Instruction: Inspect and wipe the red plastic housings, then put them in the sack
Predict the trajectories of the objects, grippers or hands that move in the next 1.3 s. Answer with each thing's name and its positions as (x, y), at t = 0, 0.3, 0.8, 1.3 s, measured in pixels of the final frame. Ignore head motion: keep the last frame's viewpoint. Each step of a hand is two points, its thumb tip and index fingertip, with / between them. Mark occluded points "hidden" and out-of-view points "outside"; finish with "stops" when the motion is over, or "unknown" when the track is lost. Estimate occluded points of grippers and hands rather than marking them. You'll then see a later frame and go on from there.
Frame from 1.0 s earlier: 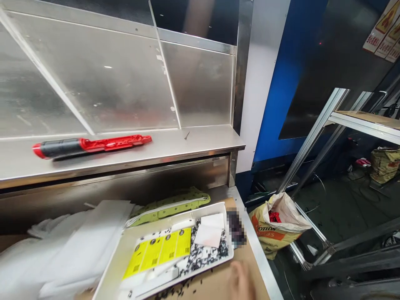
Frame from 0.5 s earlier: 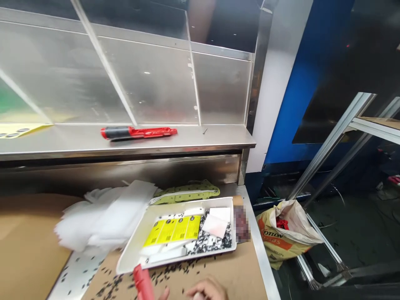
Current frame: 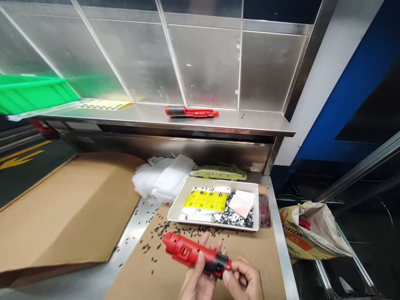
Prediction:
red plastic housing with black grip: (196, 255) (189, 270) (192, 272) (188, 276)
left hand: (202, 250)/(203, 235) (201, 264)/(203, 247) (203, 267)/(204, 248) (198, 271)/(200, 252)
right hand: (224, 271)/(222, 282) (222, 272)/(215, 269) (222, 276)/(218, 269) (219, 276)/(214, 272)

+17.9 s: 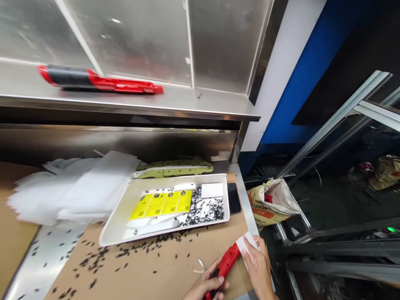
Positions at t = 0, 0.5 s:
small white wiping cloth: (246, 245) (242, 238)

